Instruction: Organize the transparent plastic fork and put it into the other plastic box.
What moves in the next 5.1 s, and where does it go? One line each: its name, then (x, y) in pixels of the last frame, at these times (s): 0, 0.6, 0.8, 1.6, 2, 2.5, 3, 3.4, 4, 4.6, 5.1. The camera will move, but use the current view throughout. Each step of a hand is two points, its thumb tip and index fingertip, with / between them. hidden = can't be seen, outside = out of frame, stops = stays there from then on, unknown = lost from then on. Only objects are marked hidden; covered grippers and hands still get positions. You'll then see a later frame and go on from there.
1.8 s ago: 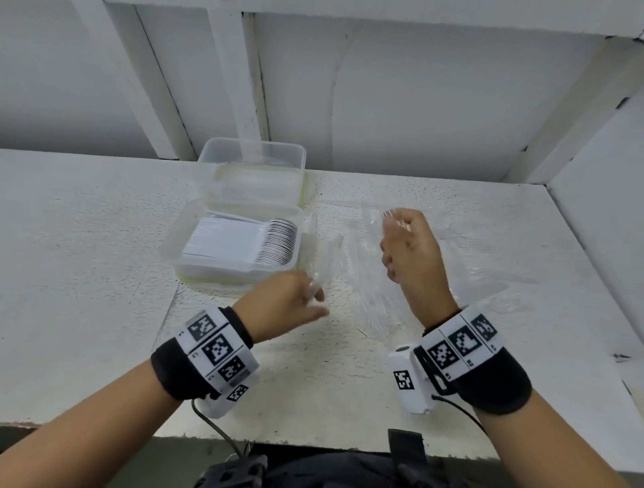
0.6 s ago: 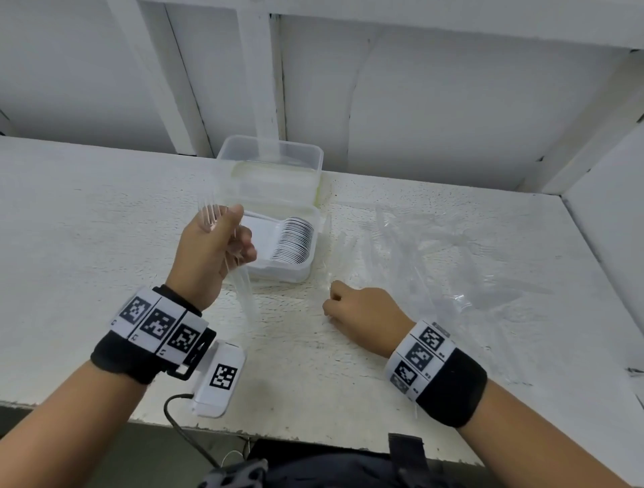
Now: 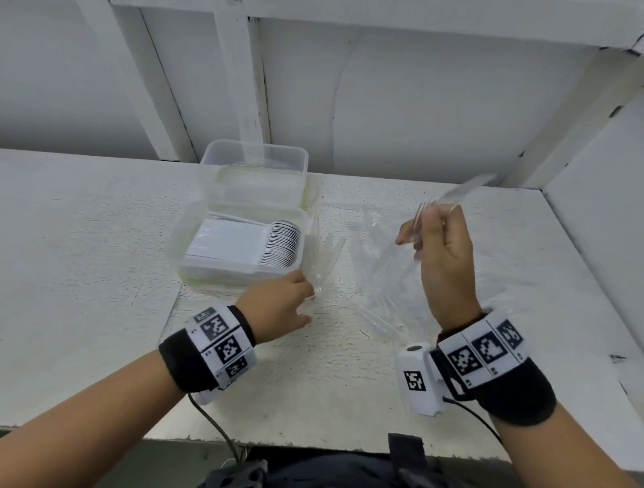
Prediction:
bunch of clear plastic forks: (316, 274) (300, 272) (271, 241) (271, 219) (287, 251) (322, 250) (319, 255) (317, 261) (326, 254) (313, 253) (311, 251)
left hand: (317, 311)/(316, 288) (304, 279)/(304, 270) (289, 242)/(283, 242) (303, 220)/(298, 212) (313, 206)/(321, 212) (320, 202)/(342, 211) (316, 209)/(332, 221) (308, 202)/(328, 211) (319, 210)/(347, 224) (308, 216)/(324, 222) (295, 201)/(297, 208)
right hand: (430, 209)/(419, 224) (358, 279)/(370, 259) (362, 310)/(367, 299) (333, 244)/(329, 234) (343, 235)/(351, 252) (315, 234)/(320, 256) (311, 247)/(304, 237) (313, 259)/(315, 261) (320, 249)/(323, 256) (308, 253)/(307, 248) (315, 272)/(325, 285)

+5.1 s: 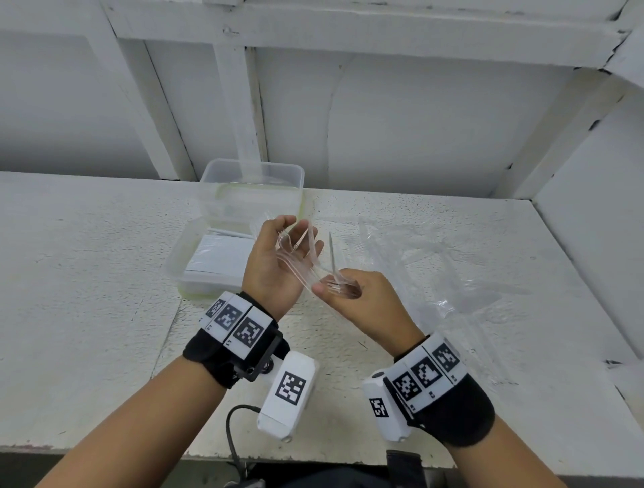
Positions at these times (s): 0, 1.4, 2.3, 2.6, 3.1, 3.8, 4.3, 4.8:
bunch of clear plastic forks: (307, 264) (314, 266) (294, 270) (261, 255) (309, 261) (297, 250) (275, 205) (253, 182)
left hand: (290, 216)/(293, 222) (310, 239)/(317, 243) (273, 220)/(277, 228) (240, 209)/(242, 218) (303, 221)/(322, 233) (273, 199)/(285, 222) (252, 164)/(265, 187) (239, 154)/(249, 163)
right hand: (311, 283)/(321, 296) (314, 268)/(308, 252) (325, 292)/(311, 255) (349, 270)/(349, 251) (312, 236)/(317, 238) (299, 272)/(306, 238) (297, 214)/(296, 193) (291, 203)/(277, 177)

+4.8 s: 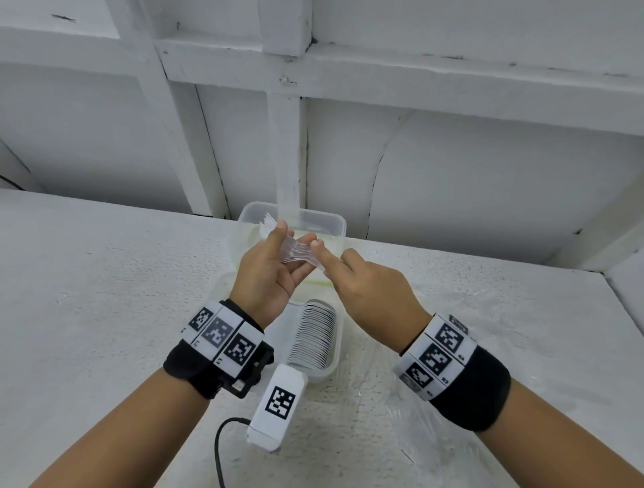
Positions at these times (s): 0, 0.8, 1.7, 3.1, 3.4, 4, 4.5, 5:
bunch of clear plastic forks: (296, 249) (288, 208) (265, 240) (292, 266) stops
bunch of clear plastic forks: hidden hidden hidden hidden hidden (288, 359) (279, 375) (415, 412)
left hand: (286, 221)/(296, 233) (259, 180)/(275, 202) (238, 231)/(237, 241) (393, 396)/(396, 382) (338, 415)/(353, 402) (297, 348)/(299, 361) (292, 323)/(302, 325) (411, 402)/(411, 384)
right hand: (337, 276)/(324, 245) (313, 214)/(312, 202) (287, 242)/(290, 237) (417, 380)/(404, 356) (435, 413)/(418, 391) (358, 384)/(349, 357) (349, 375)/(351, 367) (541, 356)/(520, 368)

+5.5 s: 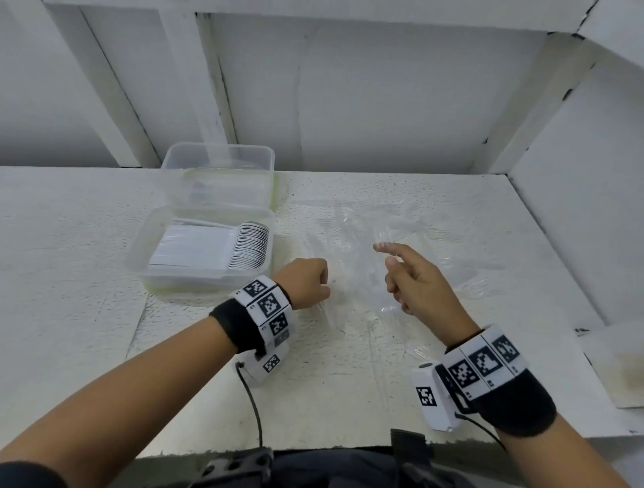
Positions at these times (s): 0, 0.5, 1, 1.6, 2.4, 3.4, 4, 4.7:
bunch of clear plastic forks: (328, 298) (266, 277) (246, 319) (255, 283) (350, 278) (297, 260) (251, 258) (251, 266)
left hand: (328, 285)/(322, 280) (264, 292)/(276, 288) (243, 325)/(253, 324) (250, 269)/(266, 309) (331, 282)/(349, 272) (302, 264)/(294, 277) (259, 261)/(273, 267) (269, 245)/(276, 259)
right hand: (386, 257)/(372, 246) (333, 263)/(322, 260) (318, 279)/(307, 278) (337, 239)/(333, 245) (408, 258)/(399, 267) (376, 278)/(369, 284) (331, 298)/(336, 307) (320, 238)/(320, 234)

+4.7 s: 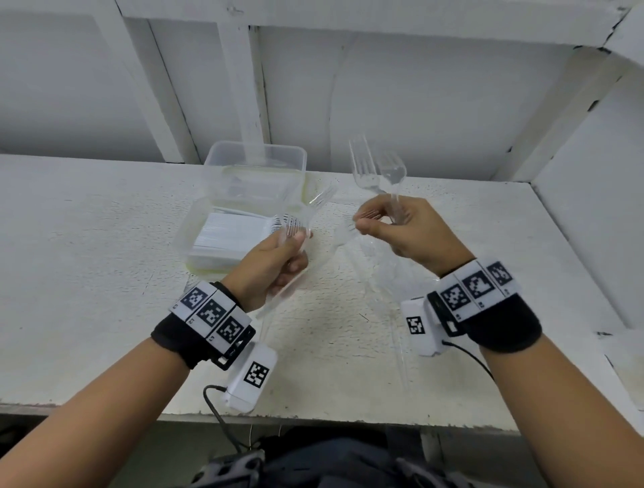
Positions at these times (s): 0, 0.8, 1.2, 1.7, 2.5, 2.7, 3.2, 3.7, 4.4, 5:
bunch of clear plastic forks: (290, 247) (294, 258) (291, 259) (316, 269) (321, 255) (322, 257) (325, 252) (320, 248) (325, 244) (323, 240)
left hand: (307, 228)/(312, 242) (307, 240)/(313, 257) (319, 244)/(307, 247) (323, 234)/(339, 257) (313, 216)/(333, 262) (306, 216)/(330, 248) (313, 234)/(334, 259) (327, 237)/(344, 269) (324, 236)/(334, 260) (326, 225)/(334, 228)
right hand: (355, 222)/(355, 219) (358, 210)/(362, 210) (356, 224)/(357, 224) (338, 225)/(340, 226) (327, 222)/(328, 225) (331, 225)/(334, 228) (348, 206)/(349, 206) (335, 212)/(337, 200) (362, 200)/(360, 193) (338, 226)/(336, 218)

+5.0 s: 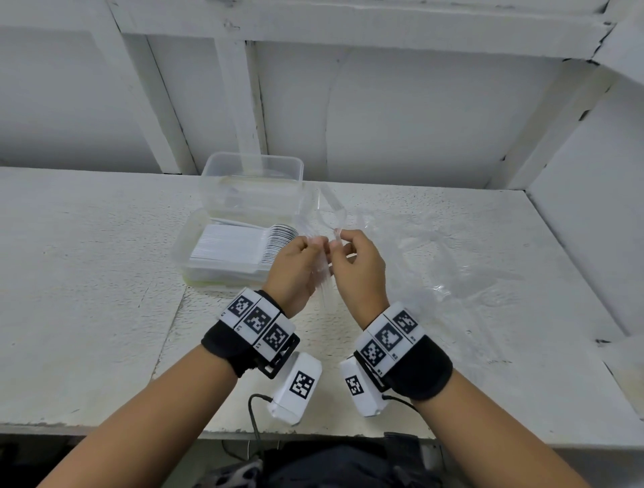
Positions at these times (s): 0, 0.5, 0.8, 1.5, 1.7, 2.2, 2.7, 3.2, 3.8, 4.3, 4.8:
bunch of clear plastic forks: (320, 252) (320, 261) (319, 258) (322, 255) (326, 255) (324, 241) (327, 231) (326, 214) (310, 228) (292, 201) (252, 161)
left hand: (323, 236)/(331, 239) (327, 240)/(339, 242) (326, 241)/(331, 238) (326, 235)/(335, 231) (328, 234)/(340, 235) (330, 223)/(344, 228) (323, 215)/(346, 220) (318, 197)/(342, 210) (306, 188)/(311, 204) (265, 169)/(287, 194) (200, 159)/(195, 171)
right hand: (335, 237)/(333, 229) (332, 242)/(325, 236) (349, 230)/(345, 213) (340, 235)/(332, 224) (338, 238)/(328, 227) (332, 238)/(328, 213) (326, 237)/(331, 204) (334, 231)/(332, 201) (314, 246)/(311, 205) (305, 204)/(299, 190) (271, 161)/(266, 159)

